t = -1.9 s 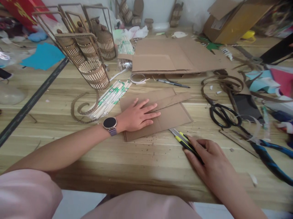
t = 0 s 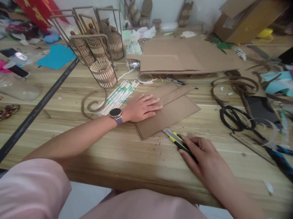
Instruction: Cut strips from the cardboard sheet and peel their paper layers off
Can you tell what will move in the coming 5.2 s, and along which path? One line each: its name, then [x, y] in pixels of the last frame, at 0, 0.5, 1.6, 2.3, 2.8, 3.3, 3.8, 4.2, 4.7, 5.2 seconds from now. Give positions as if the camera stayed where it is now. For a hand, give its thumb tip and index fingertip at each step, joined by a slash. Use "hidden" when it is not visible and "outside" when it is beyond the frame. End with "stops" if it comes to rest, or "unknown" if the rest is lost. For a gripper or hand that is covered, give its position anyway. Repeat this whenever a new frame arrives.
yellow and black utility knife: [179, 144] [175, 147] [164, 153] [177, 166] [177, 166] [177, 166] [177, 166] [177, 166] [177, 166] [176, 145]
small brown cardboard sheet: [167, 109] hidden [166, 108] [165, 107] [168, 103] [177, 101] [170, 100] stops
narrow cardboard strip: hidden hidden hidden hidden [176, 120] [179, 121] [182, 123] [164, 114] [233, 52] [175, 102]
right hand: [182, 151]/[178, 136] [176, 153]/[173, 138] [171, 159]/[162, 145] [196, 115]/[194, 100] [204, 122]/[200, 117] unknown

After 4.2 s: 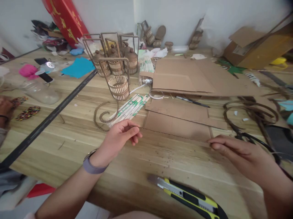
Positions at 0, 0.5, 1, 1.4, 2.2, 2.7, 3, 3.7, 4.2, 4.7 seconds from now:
yellow and black utility knife: [188, 196] [188, 196] [188, 171] [193, 175] stops
narrow cardboard strip: [175, 135] [248, 81] [186, 121] [164, 126] [163, 133] [167, 136] [167, 136] [187, 139] stops
left hand: [142, 128]/[138, 129] [156, 151]/[154, 151] [170, 173]/[176, 166] [194, 164]/[192, 165] [184, 148]/[178, 148] [191, 156]/[180, 148] [194, 162]/[179, 153] [197, 173]/[184, 167] [187, 173]/[183, 174] [178, 172]/[175, 174]
right hand: [213, 145]/[209, 147] [229, 142]/[226, 150] [204, 145]/[205, 149] [195, 168]/[197, 174] [193, 170]/[185, 167] [192, 172]/[186, 169] [192, 171]/[185, 168] [190, 168]/[190, 172] [188, 167]/[187, 173] [188, 170]/[186, 173]

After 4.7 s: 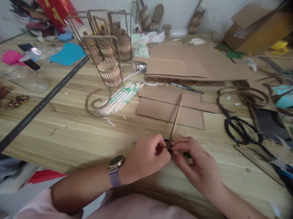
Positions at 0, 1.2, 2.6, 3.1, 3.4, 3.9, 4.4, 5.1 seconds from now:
narrow cardboard strip: [176, 120] [174, 123] [172, 119] [166, 122] [171, 117] [169, 122] [171, 116] [175, 116]
left hand: [166, 151]/[162, 153] [169, 157]/[167, 158] [170, 150]/[170, 156] [178, 153]/[170, 154] [171, 148]/[166, 155] [168, 149]/[163, 157] [167, 146]/[165, 154] [171, 144]/[169, 154]
right hand: [175, 148]/[173, 151] [190, 148]/[190, 153] [179, 149]/[176, 149] [180, 150]/[177, 151] [179, 151]/[174, 151] [181, 151]/[177, 151] [178, 152]/[173, 152] [178, 150]/[177, 147]

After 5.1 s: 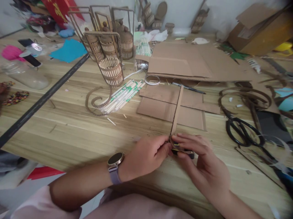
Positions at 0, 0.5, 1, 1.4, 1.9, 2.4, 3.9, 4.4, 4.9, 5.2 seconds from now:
narrow cardboard strip: [176, 116] [179, 117] [180, 115] [177, 122] [177, 120] [177, 123] [177, 126] [176, 125] [175, 130] [176, 128]
left hand: [171, 145]/[169, 154] [167, 146]/[168, 154] [174, 144]/[171, 152] [173, 147]/[171, 156] [174, 146]/[169, 154] [175, 149]/[171, 157] [172, 149]/[172, 158] [174, 147]/[168, 156] [176, 150]/[172, 158] [174, 148]/[169, 157]
right hand: [178, 151]/[178, 148] [178, 150]/[175, 151] [178, 151]/[177, 150] [181, 148]/[181, 149] [177, 150]/[175, 151] [183, 150]/[182, 151] [185, 148]/[181, 146] [178, 150]/[176, 150] [184, 150]/[182, 151] [177, 150]/[176, 150]

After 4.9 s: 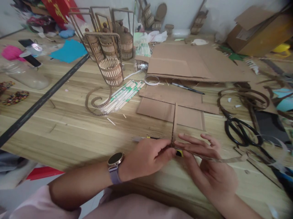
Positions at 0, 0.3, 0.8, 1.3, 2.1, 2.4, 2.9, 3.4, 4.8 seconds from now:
right hand: [183, 150]/[181, 150] [176, 150]/[175, 150] [179, 150]/[178, 151] [183, 149]/[179, 147] [183, 149]/[178, 148] [176, 150]/[175, 151] [180, 150]/[179, 152] [178, 150]/[175, 149] [179, 149]/[176, 148]

